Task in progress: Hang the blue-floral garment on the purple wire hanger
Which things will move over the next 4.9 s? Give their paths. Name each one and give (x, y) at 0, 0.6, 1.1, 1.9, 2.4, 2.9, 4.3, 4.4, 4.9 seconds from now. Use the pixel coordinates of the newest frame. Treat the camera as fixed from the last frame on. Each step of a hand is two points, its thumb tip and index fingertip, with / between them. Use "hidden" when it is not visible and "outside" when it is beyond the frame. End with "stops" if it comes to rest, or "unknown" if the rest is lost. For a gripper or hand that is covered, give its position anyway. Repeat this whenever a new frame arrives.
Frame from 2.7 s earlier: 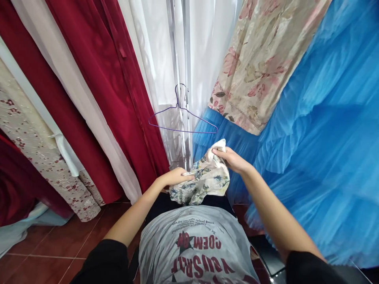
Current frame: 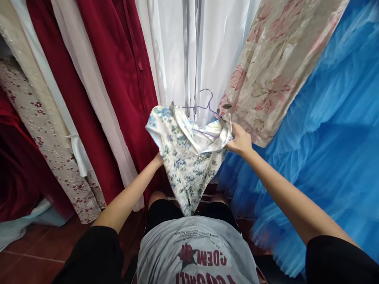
blue-floral white garment: (189, 162) (196, 169) (191, 170) (192, 161) (198, 164) (198, 157) (187, 164) (187, 163) (203, 160)
purple wire hanger: (205, 118) (197, 123) stops
left hand: (170, 138)/(177, 137) (191, 176)/(185, 166) (177, 176)/(167, 170) (207, 190)/(210, 188) (199, 123)/(199, 125) (163, 137)/(163, 141) (162, 143)/(163, 144) (163, 139)/(163, 140) (179, 129)/(179, 129)
right hand: (221, 137)/(225, 125) (213, 148)/(213, 138) (196, 174)/(195, 173) (206, 123)/(204, 122) (201, 127)/(208, 125) (203, 148)/(199, 139) (206, 141)/(205, 138) (205, 141)/(205, 141) (226, 129)/(228, 124)

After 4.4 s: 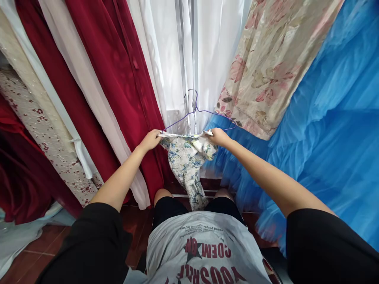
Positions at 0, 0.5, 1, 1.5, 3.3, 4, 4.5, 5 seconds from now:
blue-floral white garment: (189, 159) (205, 155) (196, 156) (194, 159) (188, 160) (192, 157) (192, 157) (194, 162)
left hand: (163, 137)/(164, 138) (179, 126)/(178, 125) unknown
right hand: (207, 136)/(206, 136) (227, 123)/(229, 117) (218, 126)/(216, 127) (222, 124)/(215, 130) (195, 171)/(199, 173) (196, 171)/(199, 173) (189, 121)/(193, 122) (194, 131)/(199, 135)

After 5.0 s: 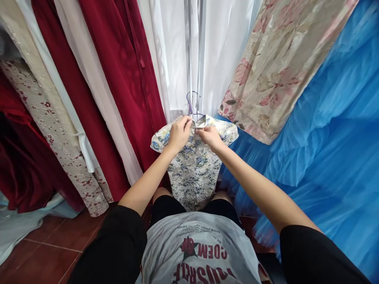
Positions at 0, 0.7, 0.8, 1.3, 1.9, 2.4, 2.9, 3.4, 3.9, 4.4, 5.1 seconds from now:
blue-floral white garment: (194, 162) (203, 162) (204, 175) (214, 179) (197, 164) (191, 156) (190, 157) (167, 175) (185, 158) (198, 161) (190, 157)
purple wire hanger: (192, 115) (192, 115) (192, 115) (192, 115) (192, 115) (192, 115) (189, 117) (154, 129) (198, 122) stops
left hand: (192, 120)/(194, 122) (183, 145)/(184, 147) (193, 147)/(194, 148) (209, 172)/(206, 176) (176, 146)/(169, 153) (154, 127)/(158, 125) (165, 112)/(162, 122) (165, 108)/(167, 123) (194, 119)/(199, 121) (173, 150)/(179, 148) (178, 163)/(169, 159)
right hand: (196, 131)/(201, 135) (200, 164)/(203, 163) (199, 169)/(200, 163) (220, 155)/(217, 154) (210, 123)/(212, 123) (211, 123)/(211, 124) (224, 118)/(222, 123) (193, 166)/(183, 145) (219, 144)/(222, 129) (224, 140)/(224, 120) (195, 171)/(197, 174)

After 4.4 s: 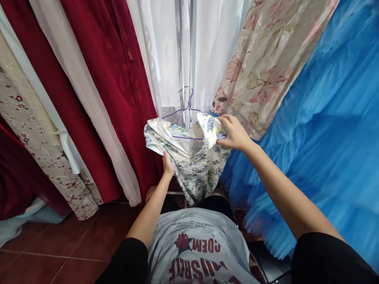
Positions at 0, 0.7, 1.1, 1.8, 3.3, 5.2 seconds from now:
blue-floral white garment: (191, 159) (183, 156) (187, 148) (188, 148) (181, 147) (195, 152)
left hand: (165, 149)/(171, 146) (170, 162)/(161, 158) (188, 172)/(188, 169) (196, 175)/(195, 179) (183, 191)/(181, 196) (171, 158)/(173, 153)
right hand: (216, 138)/(215, 118) (188, 169)/(190, 172) (185, 164)/(185, 165) (198, 165)/(200, 171) (191, 130)/(190, 134) (203, 158)/(204, 165)

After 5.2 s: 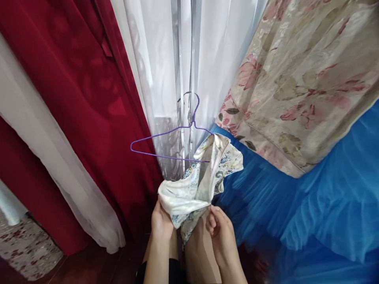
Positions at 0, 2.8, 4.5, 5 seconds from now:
blue-floral white garment: (198, 189) (185, 202) (189, 189) (191, 185)
left hand: (163, 195)/(167, 187) (146, 179)/(144, 180) (161, 141)/(169, 141) (153, 139)/(151, 147)
right hand: (212, 205)/(213, 215) (223, 171)/(214, 150) (242, 157)/(236, 145) unknown

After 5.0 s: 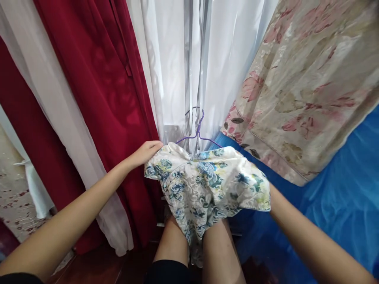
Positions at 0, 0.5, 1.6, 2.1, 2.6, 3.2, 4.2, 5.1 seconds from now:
blue-floral white garment: (198, 188) (193, 196) hidden hidden (176, 198) (182, 196) (188, 192) (202, 190)
purple wire hanger: (197, 142) (197, 142) hidden hidden (186, 149) stops
left hand: (165, 144)/(162, 151) (149, 145)/(149, 152) unknown

